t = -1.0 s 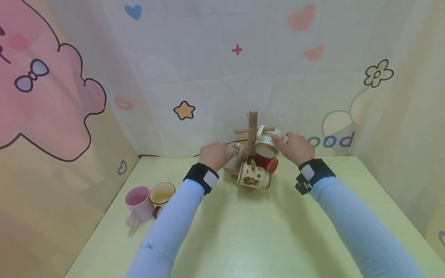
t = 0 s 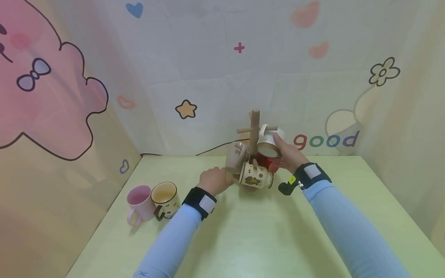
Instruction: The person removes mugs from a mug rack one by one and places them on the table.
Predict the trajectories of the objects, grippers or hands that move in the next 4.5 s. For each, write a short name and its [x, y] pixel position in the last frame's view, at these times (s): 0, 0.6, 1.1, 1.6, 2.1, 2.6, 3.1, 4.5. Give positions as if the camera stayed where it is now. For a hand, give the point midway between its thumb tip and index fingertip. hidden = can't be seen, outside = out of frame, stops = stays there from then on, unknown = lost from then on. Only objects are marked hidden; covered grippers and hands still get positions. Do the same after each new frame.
white ceramic mug: [270, 142] [273, 140] [282, 138] [286, 140] [289, 152] [286, 168] [280, 184] [259, 202]
left hand: [233, 175] [232, 178] [233, 181] [233, 186] [233, 189] [234, 191] [238, 193] [250, 213]
right hand: [272, 139] [274, 137] [284, 136] [290, 138] [292, 148] [291, 166] [284, 180] [264, 199]

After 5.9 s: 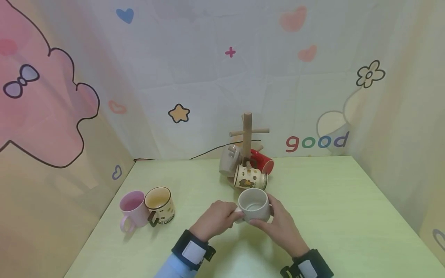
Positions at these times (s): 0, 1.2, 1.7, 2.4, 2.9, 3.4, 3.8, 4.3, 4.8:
white ceramic mug: [254, 205] [234, 197] [218, 195] [197, 197] [189, 203] [188, 204] [186, 208] [185, 208] [183, 201]
left hand: [244, 212] [227, 204] [215, 203] [198, 204] [190, 208] [188, 212] [187, 213] [188, 214] [185, 208]
right hand: [257, 201] [268, 200] [272, 213] [271, 215] stops

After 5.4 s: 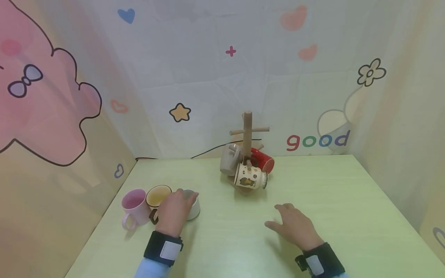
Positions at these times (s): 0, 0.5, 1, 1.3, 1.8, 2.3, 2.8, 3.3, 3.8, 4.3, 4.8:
left hand: [195, 193] [210, 179] [223, 159] [228, 150] [234, 151] [233, 152] [233, 153] [232, 160] [231, 157] [231, 160] [232, 163]
right hand: [271, 212] [270, 205] [262, 181] [255, 172] [251, 167] [250, 167] [253, 169] [257, 167] [260, 166] [262, 164] [264, 164]

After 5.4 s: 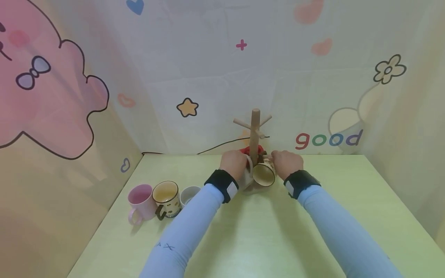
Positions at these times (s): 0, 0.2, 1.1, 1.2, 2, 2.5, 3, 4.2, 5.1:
left hand: [242, 164] [243, 165] [243, 164] [243, 164] [243, 165] [243, 162] [237, 167] [232, 200] [235, 208]
right hand: [272, 161] [273, 161] [272, 161] [272, 160] [272, 157] [272, 156] [282, 159] [273, 171] [269, 170]

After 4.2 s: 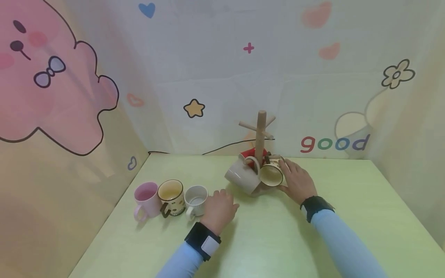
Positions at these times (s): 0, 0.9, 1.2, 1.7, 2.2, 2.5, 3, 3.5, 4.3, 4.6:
cream patterned mug with brown rim: [272, 174] [271, 174] [270, 175] [276, 173] [282, 170] [288, 171] [291, 185] [291, 200] [274, 223] [271, 231]
left hand: [235, 201] [238, 209] [239, 209] [240, 210] [242, 211] [242, 210] [242, 209] [245, 209] [254, 201] [260, 210]
right hand: [278, 173] [274, 173] [273, 173] [277, 173] [283, 171] [287, 172] [291, 180] [291, 188] [276, 207] [273, 214]

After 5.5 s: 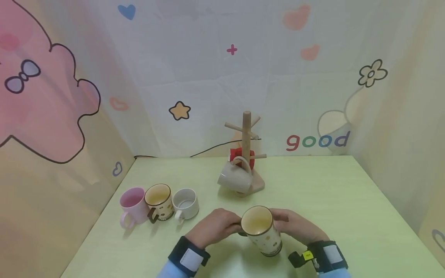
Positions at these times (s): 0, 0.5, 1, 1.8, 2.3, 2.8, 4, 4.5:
cream patterned mug with brown rim: [261, 230] [249, 226] [230, 214] [212, 202] [210, 198] stops
left hand: [247, 224] [237, 220] [222, 215] [208, 208] stops
right hand: [264, 211] [267, 202] [276, 211] [274, 212] stops

